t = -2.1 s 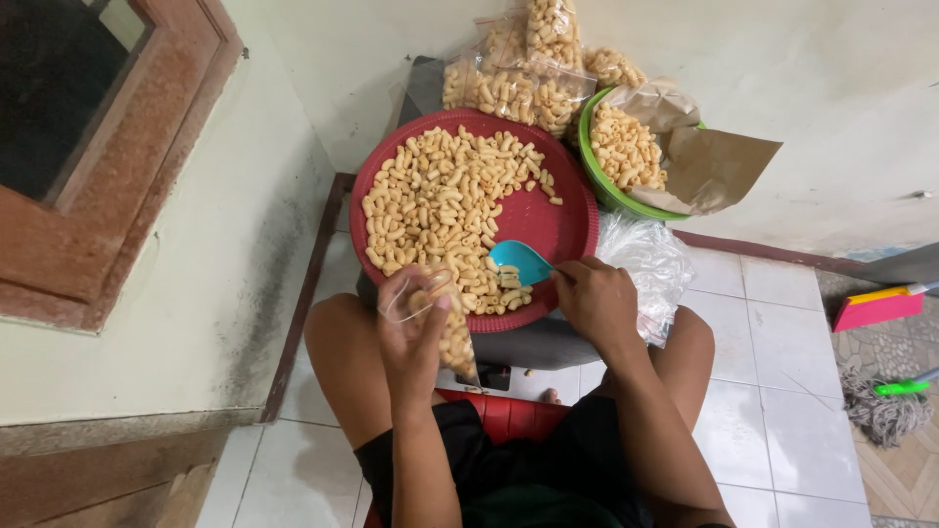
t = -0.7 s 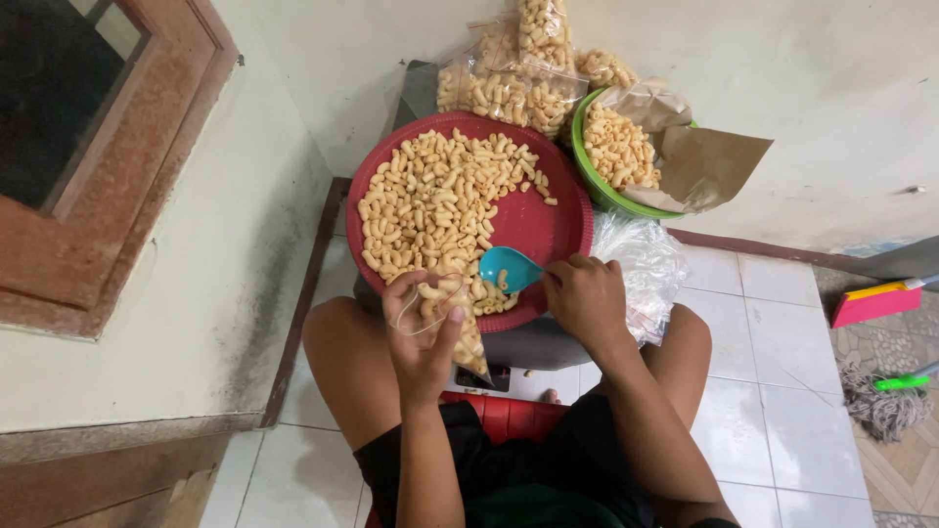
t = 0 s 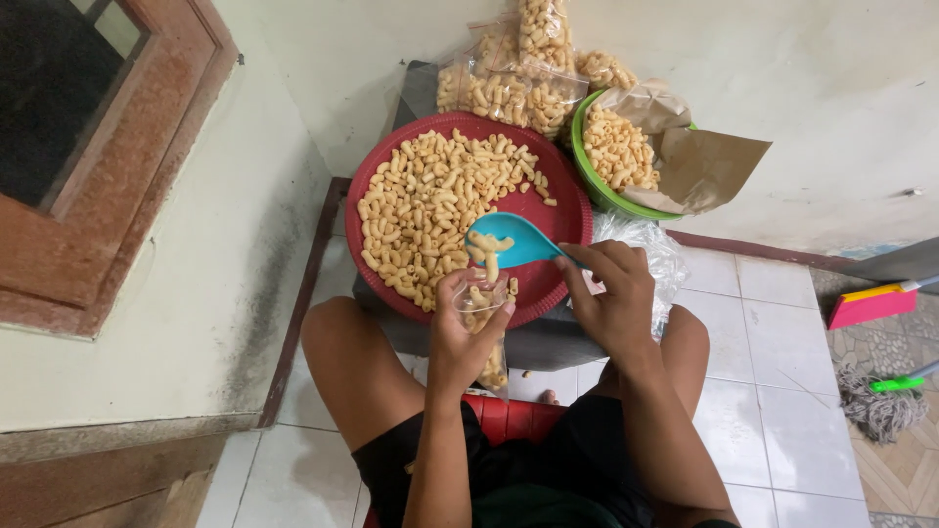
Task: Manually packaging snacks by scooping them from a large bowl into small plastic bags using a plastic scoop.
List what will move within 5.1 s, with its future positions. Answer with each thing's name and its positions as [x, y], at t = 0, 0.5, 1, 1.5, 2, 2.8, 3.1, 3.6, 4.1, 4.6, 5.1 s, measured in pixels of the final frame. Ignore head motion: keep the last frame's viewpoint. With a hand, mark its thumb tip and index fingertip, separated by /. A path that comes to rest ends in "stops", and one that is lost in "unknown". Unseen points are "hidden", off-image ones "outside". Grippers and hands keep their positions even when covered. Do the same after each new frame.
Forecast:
blue plastic scoop: [518, 241] [521, 247] [546, 230] [552, 256] [519, 275] [531, 236] [537, 224] [536, 241] [569, 216] [507, 273] [532, 245]
clear zip bag of snacks: [486, 326] [489, 316] [462, 329] [460, 321] [459, 321] [468, 305] [479, 300] [515, 314] [485, 320] [445, 322] [478, 332]
left hand: [516, 306]/[478, 273] [519, 311]/[477, 269] [450, 298]/[448, 283] [476, 312]/[429, 275] [469, 307]/[426, 273] [480, 296]/[440, 257] [486, 295]/[447, 255] [542, 298]/[504, 259] [485, 297]/[461, 264] [421, 295]/[397, 268] [499, 303]/[470, 274]
right hand: [560, 258]/[560, 249] [568, 260]/[569, 251] [588, 247]/[590, 244] [586, 255]/[588, 258] [550, 275]/[553, 273] [565, 243]/[568, 242] [574, 234]/[576, 234] [580, 244]/[579, 240] [613, 230]/[613, 223] [537, 277]/[537, 275] [570, 255]/[569, 252]

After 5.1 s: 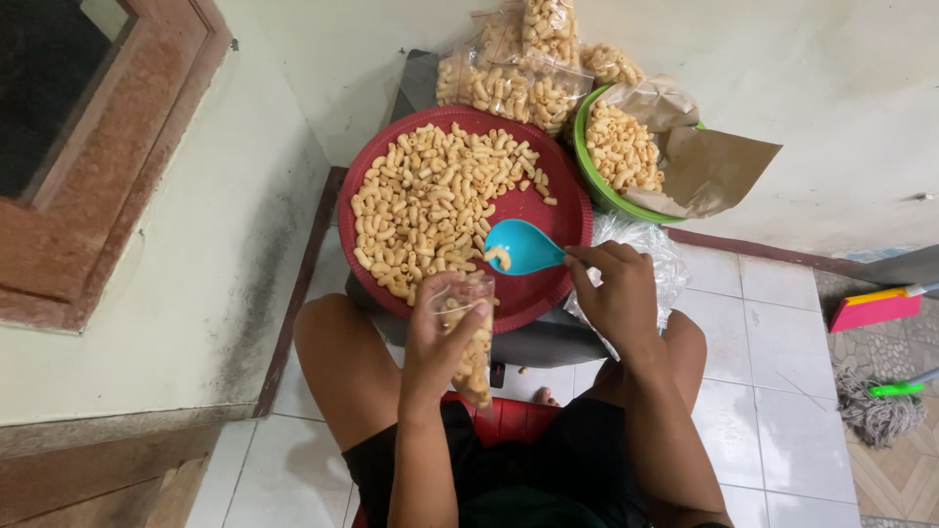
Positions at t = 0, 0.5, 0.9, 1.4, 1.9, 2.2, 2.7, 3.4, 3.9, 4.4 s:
blue plastic scoop: [528, 248] [550, 230] [546, 217] [513, 265] [543, 238] [536, 248] [568, 209] [510, 228] [533, 226] [576, 199]
clear zip bag of snacks: [469, 337] [495, 335] [443, 335] [444, 337] [484, 342] [496, 343] [443, 335] [446, 330] [493, 330] [491, 325]
left hand: [492, 309]/[463, 277] [524, 320]/[492, 281] [450, 305]/[422, 274] [452, 306]/[424, 273] [517, 323]/[488, 285] [528, 323]/[499, 281] [457, 332]/[422, 282] [452, 313]/[418, 272] [522, 314]/[485, 274] [522, 320]/[489, 274]
right hand: [567, 259]/[566, 256] [600, 246]/[600, 243] [580, 234]/[579, 231] [547, 268]/[546, 264] [597, 255]/[590, 246] [597, 263]/[590, 256] [606, 229]/[605, 223] [544, 231]/[542, 229] [588, 234]/[580, 227] [625, 215]/[620, 211]

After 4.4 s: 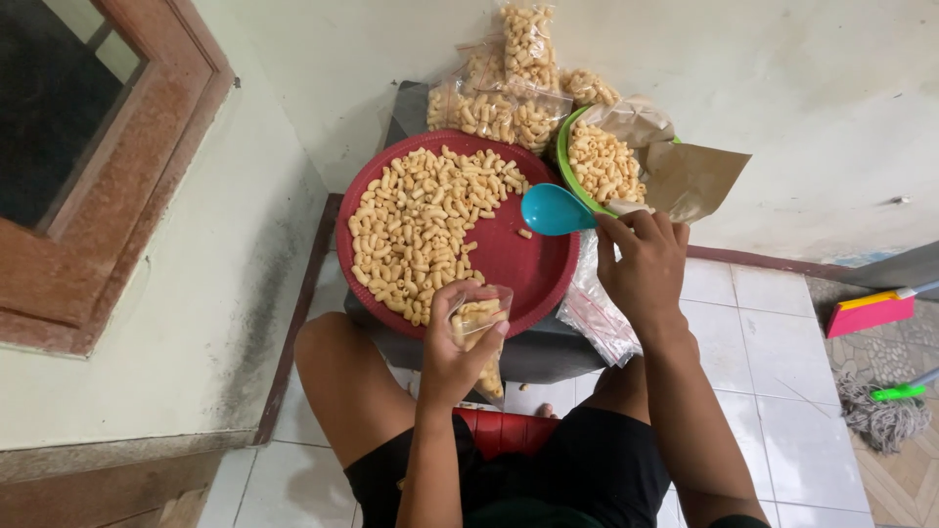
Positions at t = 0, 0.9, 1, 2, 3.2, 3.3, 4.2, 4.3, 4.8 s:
blue plastic scoop: [558, 211] [499, 261] [507, 257] [520, 270] [504, 265] [502, 272] [480, 261] [479, 273] [508, 244]
clear zip bag of snacks: [481, 331] [444, 338] [450, 341] [429, 336] [475, 336] [476, 337] [413, 336] [411, 335] [443, 342]
left hand: [510, 325]/[478, 283] [451, 315]/[419, 284] [462, 315]/[431, 282] [443, 332]/[402, 291] [505, 329]/[470, 288] [510, 328]/[473, 284] [424, 328]/[384, 292] [423, 327]/[383, 292] [460, 330]/[424, 289]
right hand: [604, 224]/[599, 220] [535, 264]/[530, 261] [545, 261]/[540, 254] [555, 268]/[555, 266] [556, 267]/[548, 262] [555, 273]/[548, 270] [515, 260]/[511, 262] [514, 270]/[511, 270] [549, 253]/[547, 249]

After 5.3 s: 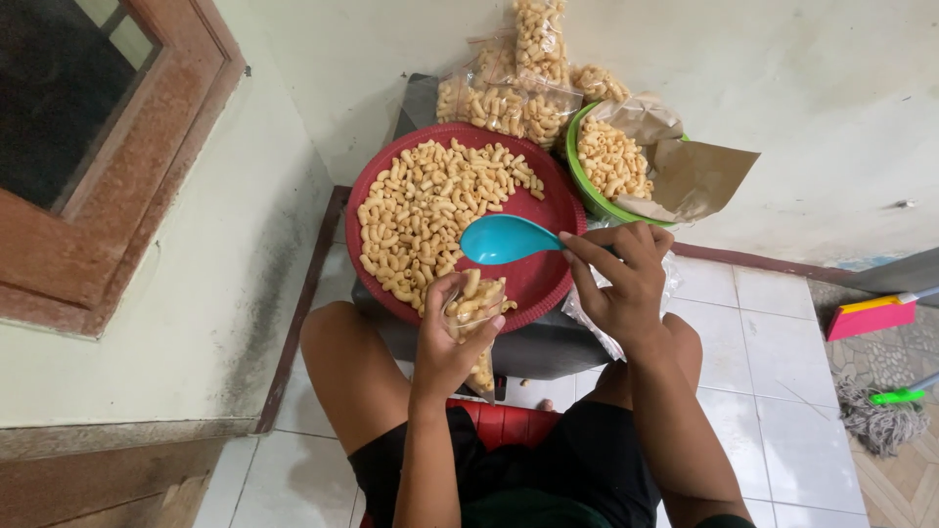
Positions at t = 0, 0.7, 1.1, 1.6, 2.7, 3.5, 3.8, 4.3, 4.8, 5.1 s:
blue plastic scoop: [512, 239] [519, 271] [501, 274] [516, 234] [576, 234] [573, 203] [593, 213] [602, 200] [547, 191] [547, 203]
clear zip bag of snacks: [475, 326] [444, 322] [448, 323] [478, 325] [497, 226] [525, 246] [533, 248] [524, 250] [492, 261] [413, 269]
left hand: [509, 323]/[468, 278] [462, 322]/[422, 275] [471, 320]/[431, 274] [511, 323]/[469, 277] [541, 225]/[481, 208] [493, 232]/[502, 232] [494, 241]/[500, 243] [509, 254]/[487, 229] [513, 275]/[470, 246] [439, 282]/[390, 262]
right hand: [566, 249]/[560, 241] [555, 271]/[553, 266] [536, 272]/[533, 267] [566, 243]/[563, 236] [517, 267]/[532, 251] [552, 246]/[556, 245] [560, 246]/[563, 241] [554, 244]/[555, 242] [537, 253]/[542, 237] [564, 248]/[565, 233]

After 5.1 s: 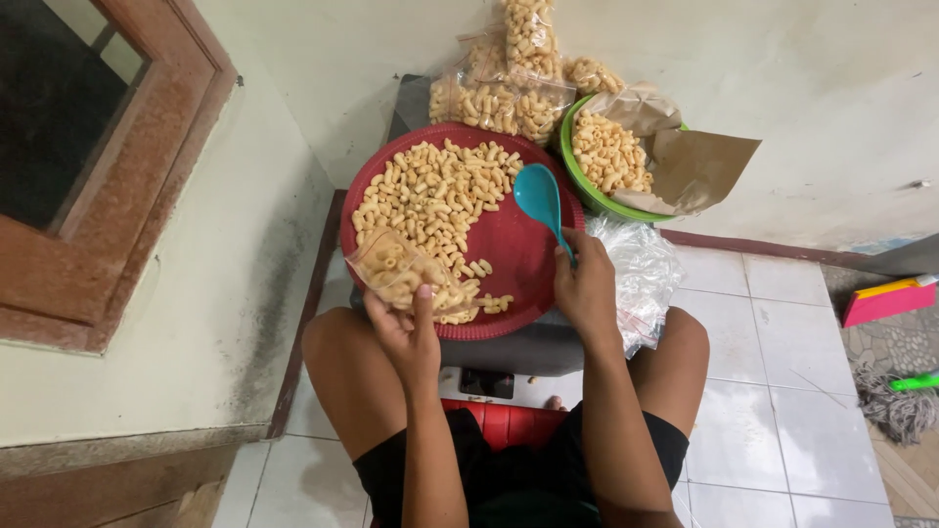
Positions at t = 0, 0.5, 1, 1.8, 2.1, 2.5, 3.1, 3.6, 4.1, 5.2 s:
blue plastic scoop: [541, 202] [499, 226] [521, 194] [515, 224] [498, 249] [514, 204] [544, 209] [485, 244] [512, 203] [480, 245]
clear zip bag of snacks: [406, 276] [422, 274] [457, 270] [416, 270] [420, 272] [454, 273] [426, 268] [410, 271] [449, 270] [426, 270]
left hand: [432, 288]/[383, 270] [441, 288]/[395, 264] [469, 288]/[426, 259] [442, 286]/[394, 262] [441, 289]/[394, 266] [471, 288]/[424, 263] [450, 289]/[400, 266] [435, 289]/[388, 269] [465, 287]/[421, 263] [448, 288]/[399, 267]
right hand: [560, 248]/[561, 232] [524, 251]/[520, 246] [578, 244]/[565, 226] [548, 255]/[540, 244] [534, 268]/[527, 261] [577, 249]/[564, 234] [572, 240]/[572, 232] [517, 261]/[508, 254] [566, 240]/[554, 226] [513, 264]/[504, 257]

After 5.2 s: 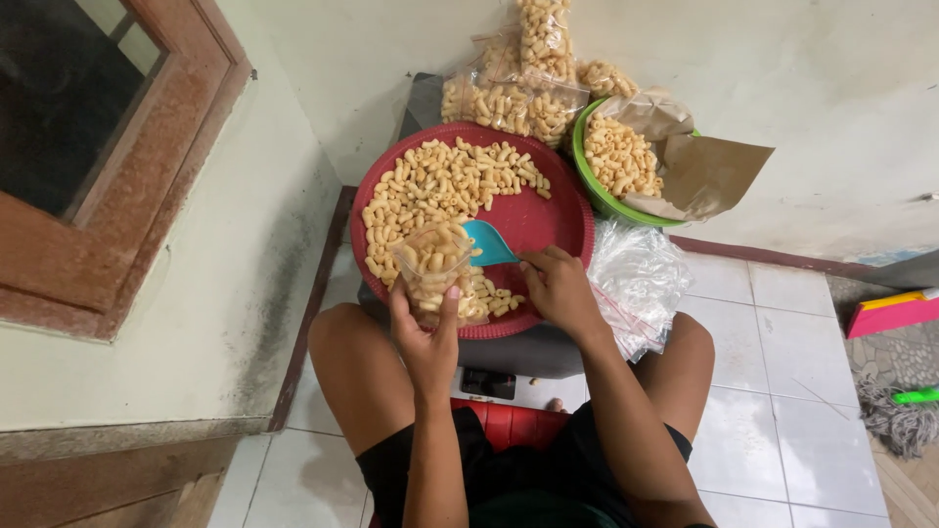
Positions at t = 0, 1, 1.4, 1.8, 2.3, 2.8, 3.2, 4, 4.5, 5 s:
blue plastic scoop: [490, 245] [544, 205] [555, 228] stops
clear zip bag of snacks: [437, 268] [468, 273] [497, 291] [517, 310] [518, 310] [524, 320] stops
left hand: [459, 287]/[411, 264] [482, 292]/[437, 264] [518, 295]/[474, 271] [511, 292]/[485, 281] [524, 303]/[500, 282] [522, 299]/[521, 303] [528, 308]/[527, 304] [508, 285]/[518, 292] [530, 300]/[529, 296] [504, 286]/[518, 286]
right hand: [523, 265]/[514, 258] [574, 239]/[571, 226] [531, 284]/[546, 235] [518, 285]/[514, 271] [521, 300]/[535, 264] [523, 298]/[525, 300] [523, 302]/[529, 313] [544, 282]/[542, 290] [538, 287]/[537, 294] [553, 281]/[548, 284]

